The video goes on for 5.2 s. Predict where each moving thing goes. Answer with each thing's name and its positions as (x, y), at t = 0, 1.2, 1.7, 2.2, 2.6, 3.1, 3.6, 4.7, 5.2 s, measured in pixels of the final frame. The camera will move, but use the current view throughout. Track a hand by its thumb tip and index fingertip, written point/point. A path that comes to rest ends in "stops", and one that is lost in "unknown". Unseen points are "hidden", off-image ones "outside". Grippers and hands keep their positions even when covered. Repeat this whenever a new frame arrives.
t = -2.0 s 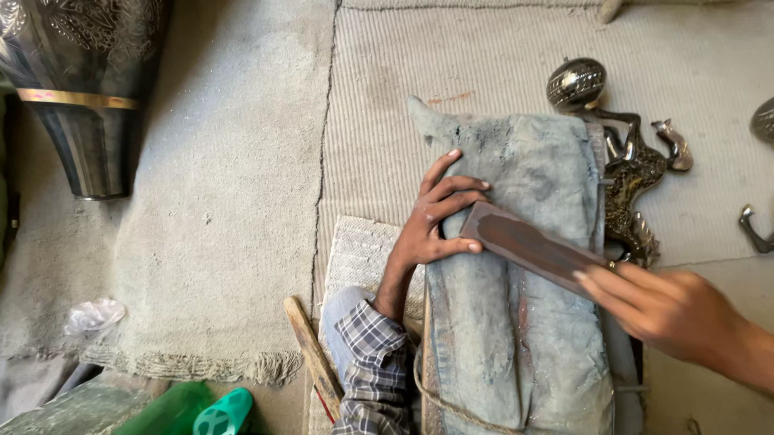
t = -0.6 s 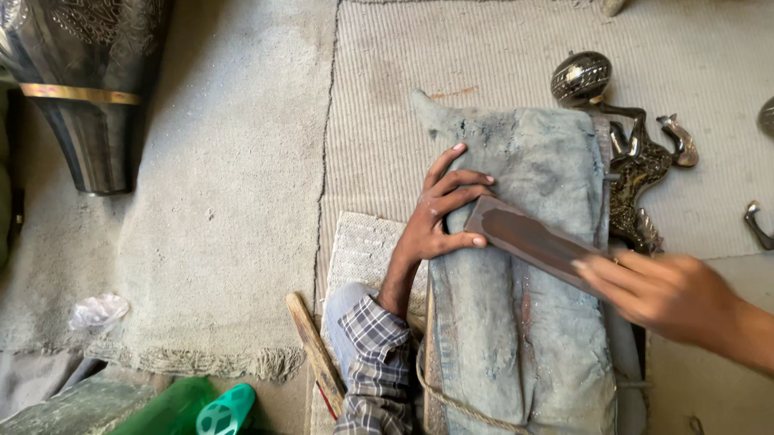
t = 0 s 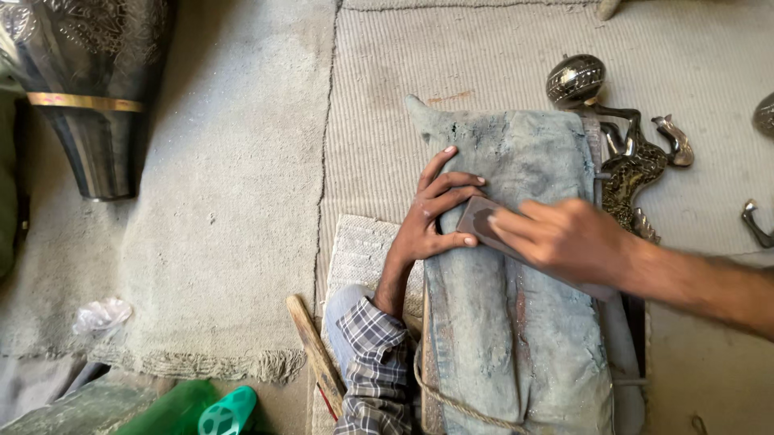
left hand: (482, 248)/(483, 198) (483, 245)/(483, 196) (481, 246)/(481, 197) (484, 250)/(485, 197) (485, 249)/(486, 197) (487, 248)/(488, 197) (488, 249)/(489, 199) (544, 301)/(545, 285) (532, 295)/(561, 294)
right hand: (541, 237)/(521, 231) (555, 244)/(531, 235) (543, 244)/(524, 229) (593, 263)/(556, 243) (576, 256)/(541, 234) (605, 274)/(566, 257) (595, 271)/(558, 253) (573, 301)/(556, 294) (563, 302)/(547, 295)

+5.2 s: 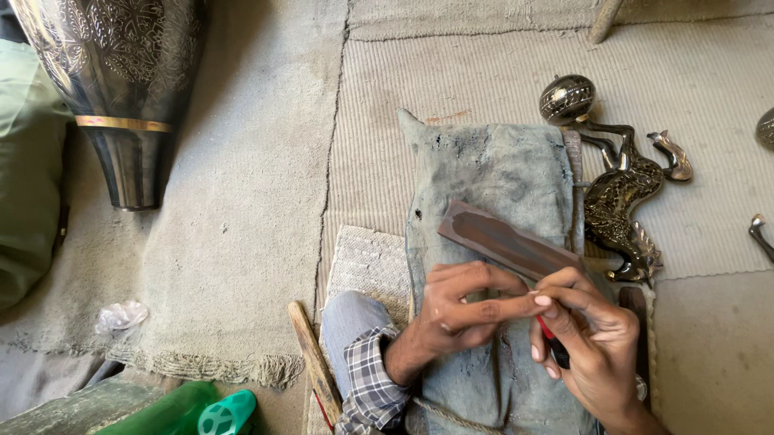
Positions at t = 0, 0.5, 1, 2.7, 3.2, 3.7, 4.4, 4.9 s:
small red and black chisel: (550, 335) (547, 333) (397, 236) (368, 256) stops
left hand: (516, 299)/(539, 296) (524, 304)/(528, 288) (388, 202)/(395, 205) unknown
right hand: (548, 307)/(533, 301) (548, 309)/(535, 301) (558, 280)/(581, 200) (559, 277)/(561, 189) (482, 237)/(475, 146) (568, 277)/(551, 192) (504, 262)/(496, 185) (493, 252)/(485, 170)

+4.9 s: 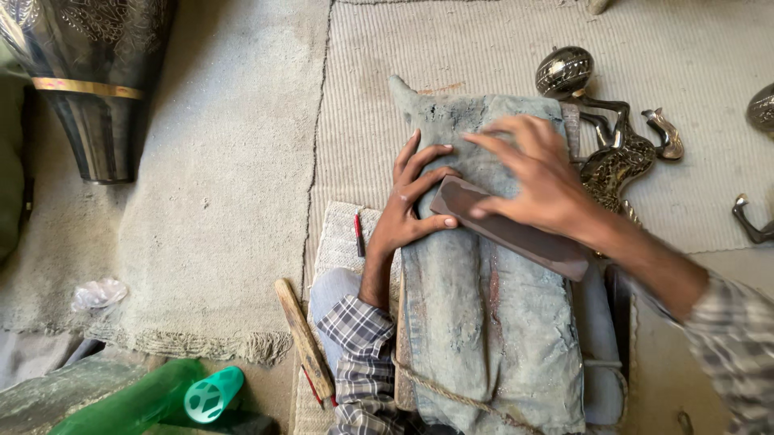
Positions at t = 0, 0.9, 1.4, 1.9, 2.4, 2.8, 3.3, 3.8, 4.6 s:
rectangular sharpening stone: (510, 227) (510, 227) (510, 227) (510, 227) (510, 227) (505, 224) (522, 224) (412, 152) (448, 173)
worn gray-blue cloth: (487, 262) (487, 262) (487, 262) (487, 262) (487, 262) (485, 264) (490, 256) (475, 275) (481, 296)
left hand: (460, 231)/(457, 178) (459, 221)/(456, 171) (453, 217)/(450, 169) (455, 216)/(450, 167) (459, 215)/(454, 161) (453, 228)/(449, 170) (470, 220)/(465, 157) (307, 87)/(352, 32) (387, 116)/(445, 74)
right hand: (486, 229)/(481, 144) (640, 301)/(681, 227) (669, 403)/(694, 378) (683, 391)/(698, 365) (572, 135)/(587, 101) (518, 101)/(538, 84) (541, 68)/(547, 26) (478, 226)/(482, 216) (454, 198)/(445, 211)

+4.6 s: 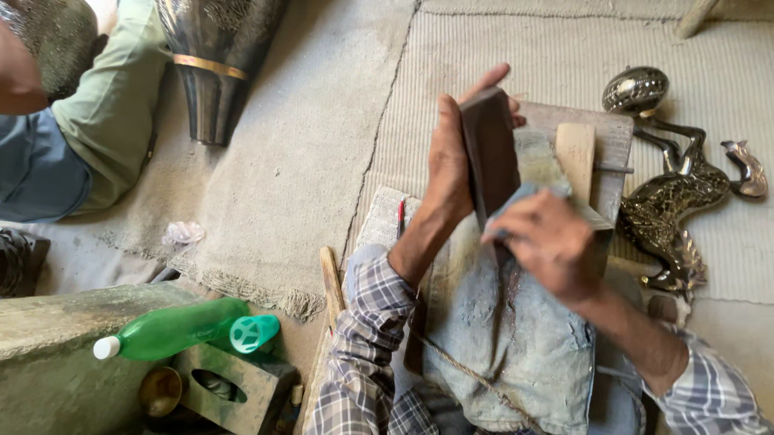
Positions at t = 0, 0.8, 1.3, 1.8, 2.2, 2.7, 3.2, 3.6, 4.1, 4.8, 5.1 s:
rectangular sharpening stone: (492, 157) (344, 162) (270, 170) (290, 211) stops
small red and black chisel: (402, 217) (402, 217) (402, 217) (402, 217) (402, 217) (402, 217) (402, 217) (402, 217) (400, 209) (397, 198) (348, 228)
worn gray-blue cloth: (508, 284) (506, 275) (511, 280) (503, 281) (517, 275) (532, 242) (544, 247) stops
engraved metal horse statue on a ball: (663, 204) (663, 204) (663, 204) (663, 204) (663, 204) (663, 204) (679, 203) (704, 196) outside (513, 297) (503, 303)
left hand: (449, 107)/(510, 78) (274, 129)/(299, 78) (255, 148)/(210, 140) (327, 190)/(319, 173) (468, 144)/(458, 132) (440, 117)/(388, 80) (503, 228)/(513, 194) (498, 223)/(514, 193) (446, 175)/(459, 149) (403, 187)/(398, 181) (356, 215)/(364, 216)
right hand: (498, 189)/(487, 199) (558, 220)/(560, 209) (580, 237)/(593, 217) (665, 239)/(689, 191) (557, 250)/(555, 224) (693, 101)/(755, 54) (630, 255)/(676, 175) (662, 232)/(737, 162) (712, 351)/outside (506, 400)/(493, 319) (537, 412)/(547, 374)

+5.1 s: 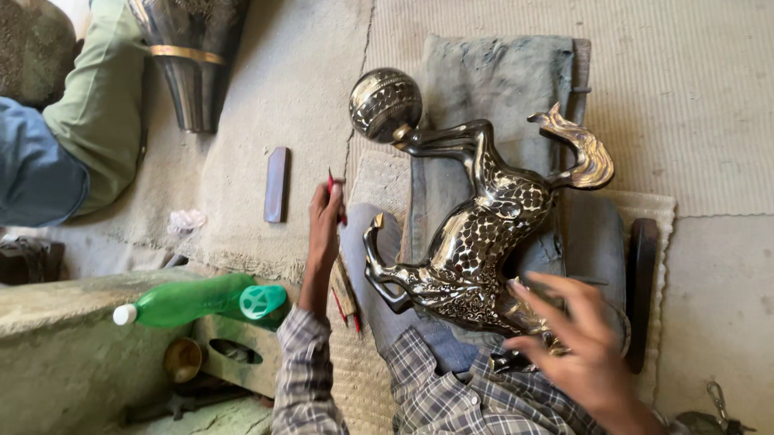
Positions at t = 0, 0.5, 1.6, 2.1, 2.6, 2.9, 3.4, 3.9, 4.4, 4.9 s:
small red and black chisel: (333, 190) (426, 377) (291, 302) (363, 248) (378, 270) (386, 283) (401, 305) (431, 256) (467, 250) (508, 257)
thin twisted rope: (622, 319) (622, 319) (409, 350) (507, 293) (522, 247) (520, 271) (540, 283) (519, 299) stops
dark wooden striking block: (640, 294) (640, 294) (640, 294) (640, 294) (640, 294) (640, 294) (640, 294) (640, 294) (645, 290) (671, 361)
left hand: (340, 178)/(350, 179) (431, 367)/(434, 370) (310, 288)/(306, 284) (371, 258)/(371, 238) (401, 281)/(403, 269) (400, 290)/(406, 280) (397, 310)/(400, 302) (417, 279)/(438, 248) (462, 248)/(476, 227) (498, 280)/(523, 246)
right hand: (527, 336)/(531, 298) (562, 376)/(570, 342) (505, 380)/(487, 358) (650, 316)/(654, 308) (650, 167)/(632, 156) (635, 263)/(636, 241) (629, 277)/(626, 279) (631, 309)/(655, 284) (643, 317)/(659, 297) (622, 371)/(630, 391)

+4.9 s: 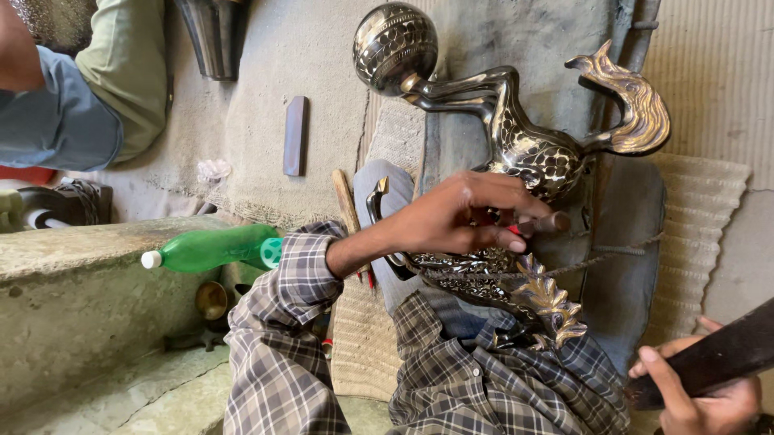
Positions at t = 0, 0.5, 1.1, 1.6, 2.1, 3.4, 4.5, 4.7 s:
small red and black chisel: (533, 226) (542, 246) (541, 249) (541, 254) (541, 255) (543, 257) (544, 250) (532, 218)
dark wooden striking block: (714, 356) (716, 348) (718, 318) (725, 321) (646, 279) (690, 282) (725, 270) (690, 258)
left hand: (520, 250)/(553, 214) (526, 262)/(570, 233) (513, 254)/(572, 240) (511, 251)/(570, 241) (516, 263)/(568, 244) (514, 257)/(570, 247) (518, 253)/(570, 238) (522, 239)/(557, 204)
right hand: (654, 351)/(659, 373) (627, 341)/(647, 358) (632, 335)/(705, 310) (639, 323)/(664, 313) (635, 309)/(655, 287) (659, 313)/(684, 280) (645, 311)/(672, 279) (628, 305)/(677, 274)

